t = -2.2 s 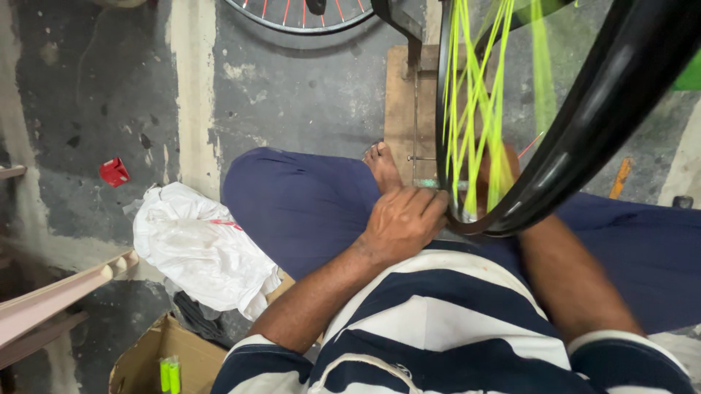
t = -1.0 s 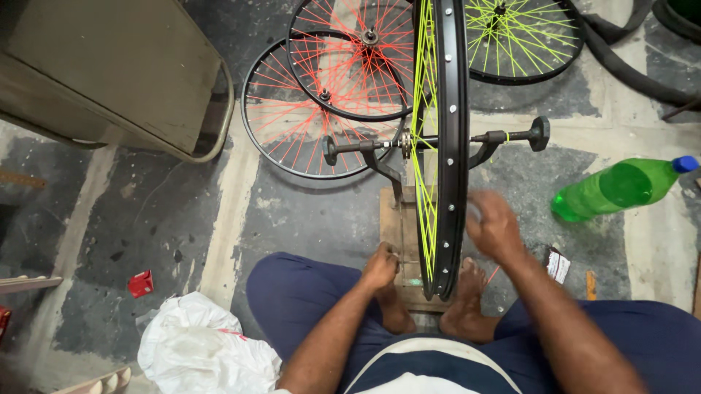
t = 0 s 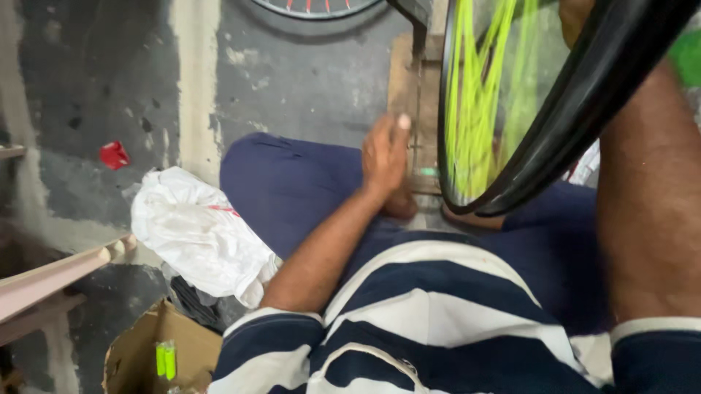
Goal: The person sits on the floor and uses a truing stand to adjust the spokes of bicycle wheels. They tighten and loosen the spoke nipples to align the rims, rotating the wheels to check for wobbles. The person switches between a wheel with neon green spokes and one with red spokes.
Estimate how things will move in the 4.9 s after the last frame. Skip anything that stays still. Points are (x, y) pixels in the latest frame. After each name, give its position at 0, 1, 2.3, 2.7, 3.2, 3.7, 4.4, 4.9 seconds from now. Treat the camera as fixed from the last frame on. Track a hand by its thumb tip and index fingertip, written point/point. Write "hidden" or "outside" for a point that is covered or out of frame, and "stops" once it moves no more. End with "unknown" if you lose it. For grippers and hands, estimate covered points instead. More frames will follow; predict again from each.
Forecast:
bicycle wheel with neon green spokes: (519, 15) (538, 66) outside outside outside outside outside outside
left hand: (409, 121)/(403, 120) (403, 105)/(406, 111) (412, 89)/(408, 64) (523, 149)/(477, 102) (534, 150)/(519, 112) (555, 168)/(527, 129) (550, 165)/(518, 120) (551, 167)/(519, 121)

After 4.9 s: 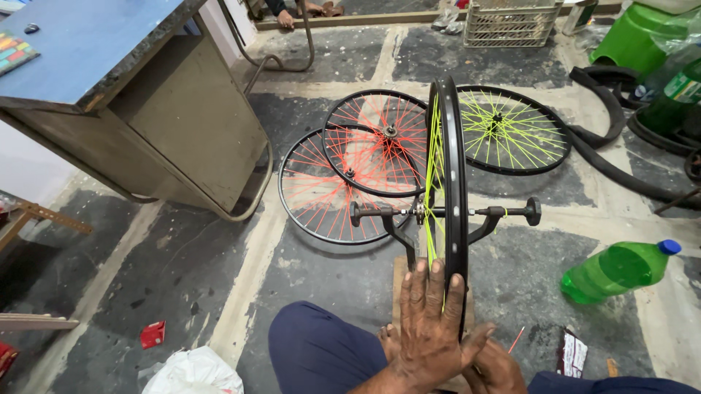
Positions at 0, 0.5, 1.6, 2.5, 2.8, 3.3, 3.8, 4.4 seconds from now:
right hand: (458, 362)/(458, 347) (456, 363)/(456, 347) (457, 364)/(457, 347) (457, 372)/(454, 348) (458, 367)/(458, 350) (458, 368)/(455, 352) (464, 358)/(463, 352) (490, 327)/(482, 310)

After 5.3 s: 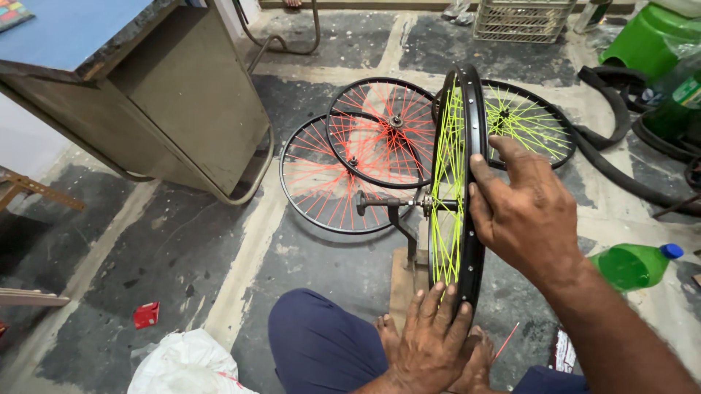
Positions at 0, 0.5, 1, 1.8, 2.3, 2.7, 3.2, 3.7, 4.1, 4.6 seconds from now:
left hand: (474, 340)/(466, 304) (473, 337)/(466, 301) (474, 331)/(462, 293) (473, 331)/(461, 294) (473, 333)/(462, 299) (473, 321)/(444, 279) (477, 294)/(463, 258) (475, 303)/(461, 273) (471, 308)/(459, 281) (472, 313)/(461, 288)
right hand: (473, 188)/(475, 159) (473, 192)/(475, 152) (468, 264)/(470, 225) (434, 195)/(473, 138) (437, 204)/(471, 156) (451, 261)/(474, 214) (487, 272)/(499, 256) (486, 266)/(494, 253) (464, 269)/(466, 244) (465, 271)/(467, 254)

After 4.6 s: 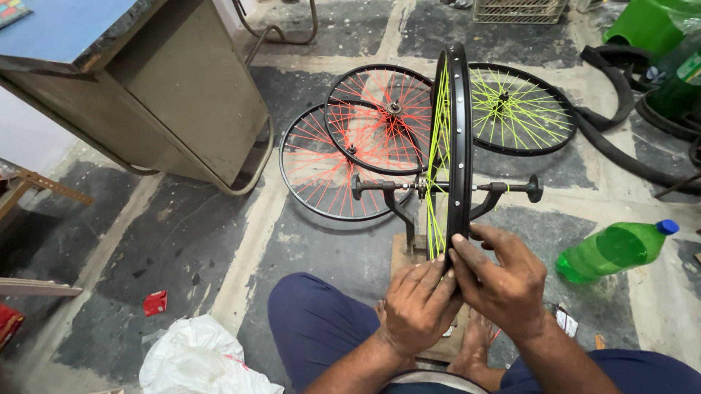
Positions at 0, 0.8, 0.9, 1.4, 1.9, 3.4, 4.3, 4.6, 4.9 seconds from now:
bicycle wheel with neon green spokes: (450, 186) (443, 189) (447, 187) (448, 185) (457, 193) (451, 167) stops
left hand: (463, 293)/(452, 269) (445, 309)/(440, 303) (442, 295)/(438, 283) (441, 320)/(441, 302) (439, 304)/(432, 282) (383, 179)/(372, 175) stops
right hand: (455, 252)/(456, 235) (435, 285)/(449, 238) (436, 288)/(451, 239) (438, 291)/(453, 244) (450, 312)/(460, 269) (506, 174)/(517, 184) (498, 184)/(511, 179) (495, 181)/(506, 184) (506, 184)/(515, 179)

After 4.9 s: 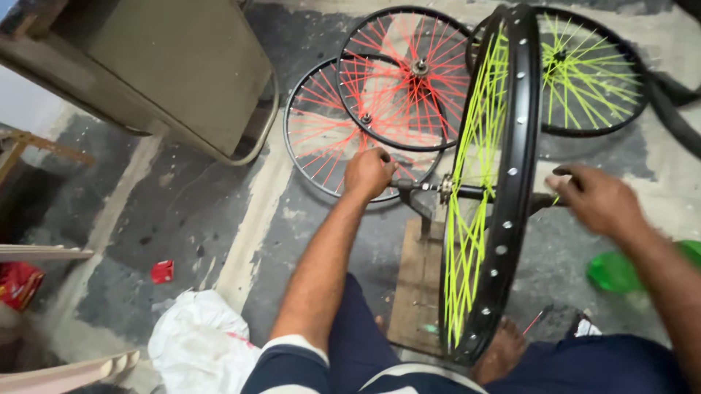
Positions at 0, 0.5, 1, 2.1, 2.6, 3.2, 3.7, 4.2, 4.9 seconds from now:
bicycle wheel with neon green spokes: (487, 190) (487, 190) (487, 190) (487, 190) (487, 190) (487, 190) (476, 194) (522, 199) (491, 189)
left hand: (396, 164)/(386, 161) (399, 167)/(389, 162) (392, 163)/(382, 161) (392, 164)/(383, 162) (393, 165)/(383, 164) (393, 165)/(382, 163) (458, 148)/(445, 130) (483, 141)/(487, 140) (513, 206)/(495, 166)
right hand: (551, 184)/(563, 175) (563, 174)/(570, 181) (579, 194)/(565, 195) (596, 201)/(585, 189) (588, 197)/(576, 189) (594, 199)/(581, 189) (601, 197)/(595, 186) (580, 189)/(569, 194) (483, 241)/(472, 244)

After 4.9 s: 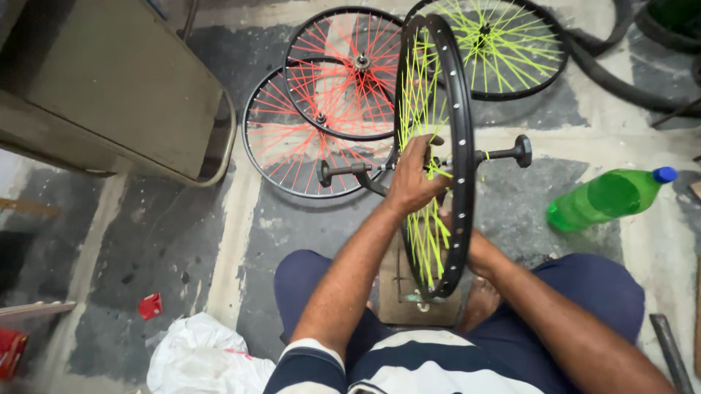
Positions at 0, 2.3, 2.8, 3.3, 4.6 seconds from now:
bicycle wheel with neon green spokes: (435, 162) hidden (503, 98) stops
black-rimmed bicycle wheel with red spokes: (359, 67) (359, 67) (359, 67) (365, 67) (380, 90)
left hand: (456, 174)/(436, 141) (379, 174)/(362, 167) (312, 120)/(312, 122) (329, 126)/(320, 134) (367, 79)/(364, 81)

